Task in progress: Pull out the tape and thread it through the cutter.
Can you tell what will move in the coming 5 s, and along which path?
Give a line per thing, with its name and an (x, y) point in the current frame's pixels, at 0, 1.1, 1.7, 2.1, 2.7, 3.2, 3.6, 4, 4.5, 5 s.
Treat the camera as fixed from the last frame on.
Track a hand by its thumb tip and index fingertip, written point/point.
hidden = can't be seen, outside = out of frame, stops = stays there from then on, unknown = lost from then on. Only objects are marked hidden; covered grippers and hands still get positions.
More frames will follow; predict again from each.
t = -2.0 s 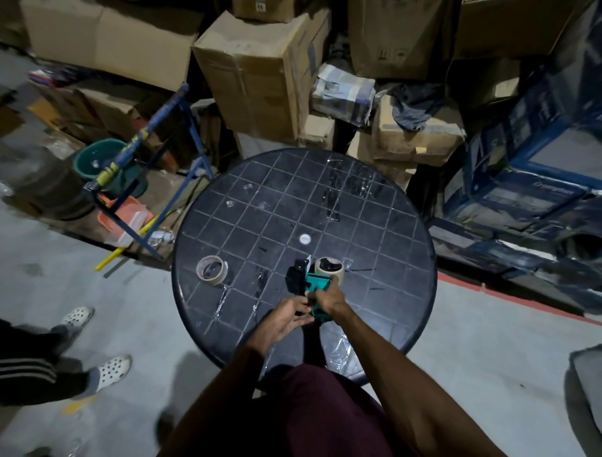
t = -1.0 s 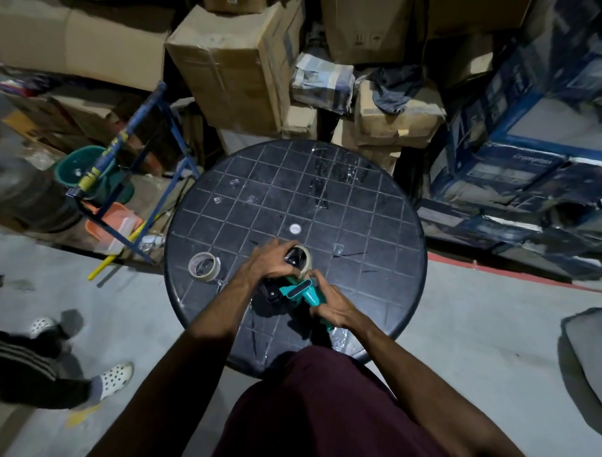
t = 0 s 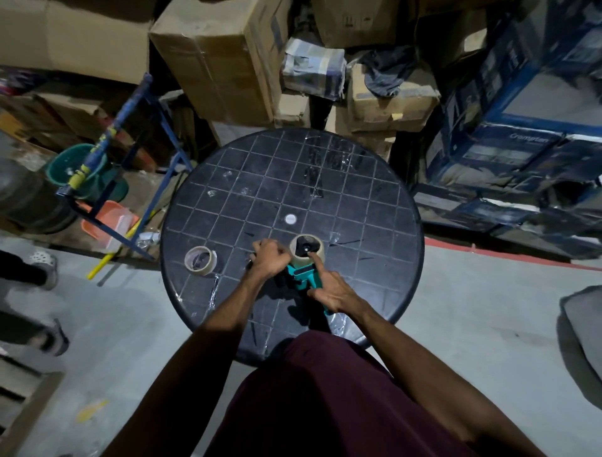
teal tape dispenser with tape roll: (303, 269) (306, 260) (307, 258) (309, 257) (308, 255) (309, 264) (306, 268) (306, 266) (308, 267) (311, 268)
left hand: (287, 260)/(292, 258) (303, 260)/(288, 244) (311, 256)/(290, 253) (296, 253)/(296, 253) (300, 252)/(296, 251) (293, 267)/(292, 264) (289, 272)/(288, 266) (290, 269)/(292, 265) (291, 274)/(292, 270) (295, 278)/(293, 277)
right hand: (311, 294)/(309, 251) (311, 287)/(313, 243) (315, 285)/(319, 237) (316, 284)/(318, 239) (309, 277)/(315, 237) (312, 279)/(327, 255) (301, 281)/(322, 271) (309, 275)/(324, 273) (320, 279)/(326, 276) (314, 281)/(329, 272)

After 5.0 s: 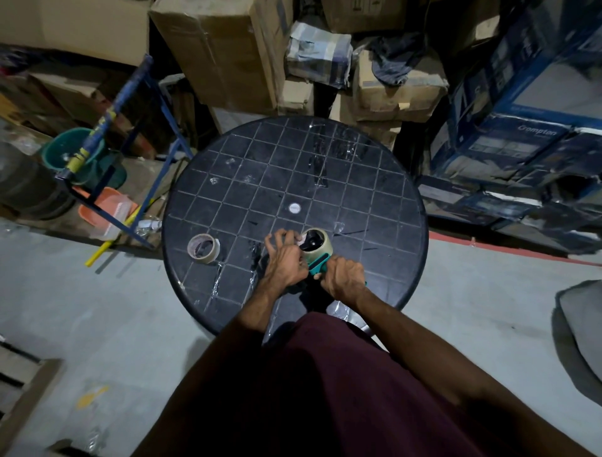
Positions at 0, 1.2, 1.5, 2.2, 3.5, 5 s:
teal tape dispenser with tape roll: (317, 257) (328, 254) (330, 252) (320, 254) stops
left hand: (300, 267)/(299, 266) (305, 261)/(298, 259) (306, 261)/(299, 260) (306, 239)/(305, 240) (303, 245)/(307, 245) (316, 269)/(315, 283)
right hand: (320, 270)/(335, 261) (326, 263)/(343, 265) (326, 259)/(341, 269) (322, 253)/(326, 272) (326, 258)/(332, 275) (323, 253)/(328, 259)

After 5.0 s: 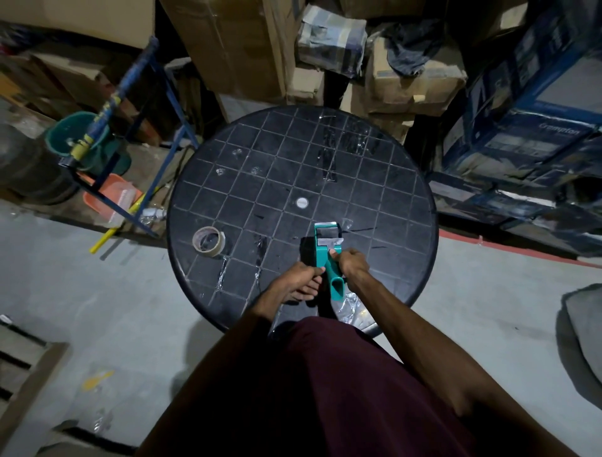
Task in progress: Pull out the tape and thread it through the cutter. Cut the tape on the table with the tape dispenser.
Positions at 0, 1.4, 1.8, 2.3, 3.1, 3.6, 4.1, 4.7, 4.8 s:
teal tape dispenser with tape roll: (329, 255) (330, 261) (337, 274) (353, 284) (370, 298) (371, 312) (370, 323) (378, 325) (380, 324)
left hand: (324, 268)/(322, 282) (337, 289)/(341, 287) (355, 310)/(351, 302) (360, 316)/(361, 317) (387, 334)/(377, 329) (384, 353)/(375, 344) (383, 363)/(367, 352) (384, 357)/(367, 351) (385, 359)/(369, 353)
right hand: (331, 251)/(335, 258) (368, 286)/(359, 294) (389, 276)/(378, 301) (386, 298)/(389, 305) (392, 290)/(385, 293) (386, 284)/(387, 288) (386, 298)/(393, 293) (409, 328)/(383, 308) (407, 326)/(387, 310)

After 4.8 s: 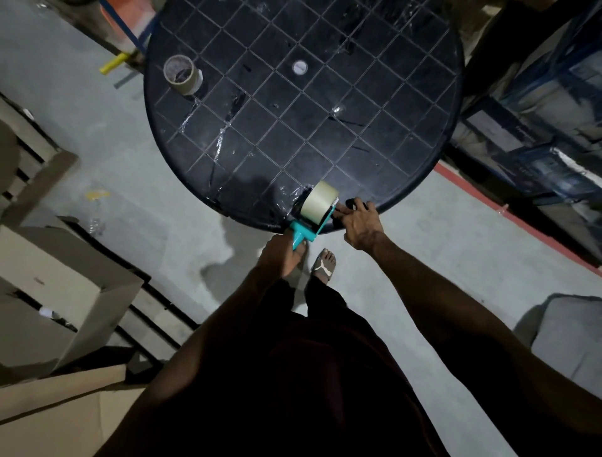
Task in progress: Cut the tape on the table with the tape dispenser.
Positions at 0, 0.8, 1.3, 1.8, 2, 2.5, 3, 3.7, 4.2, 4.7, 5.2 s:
teal tape dispenser with tape roll: (314, 216) (295, 247) (297, 235) (267, 212) (256, 197) (245, 163) (262, 106) (289, 72) (290, 70) (294, 55) (300, 55)
left hand: (303, 246)/(292, 237) (288, 265)/(282, 265) (289, 260)/(279, 252) (278, 238)/(271, 233) (273, 229)/(258, 216) (259, 196)/(247, 183) (264, 148)/(261, 129) (276, 99)/(284, 89) (278, 94)/(284, 88) (286, 77)/(290, 78) (284, 88)/(291, 84)
right hand: (345, 232)/(335, 212) (335, 225)/(328, 202) (334, 226)/(326, 203) (315, 239)/(310, 220) (293, 221)/(284, 204) (272, 189)/(262, 171) (284, 141)/(277, 123) (296, 99)/(292, 89) (296, 96)/(293, 88) (294, 81)/(296, 74) (300, 78)/(304, 73)

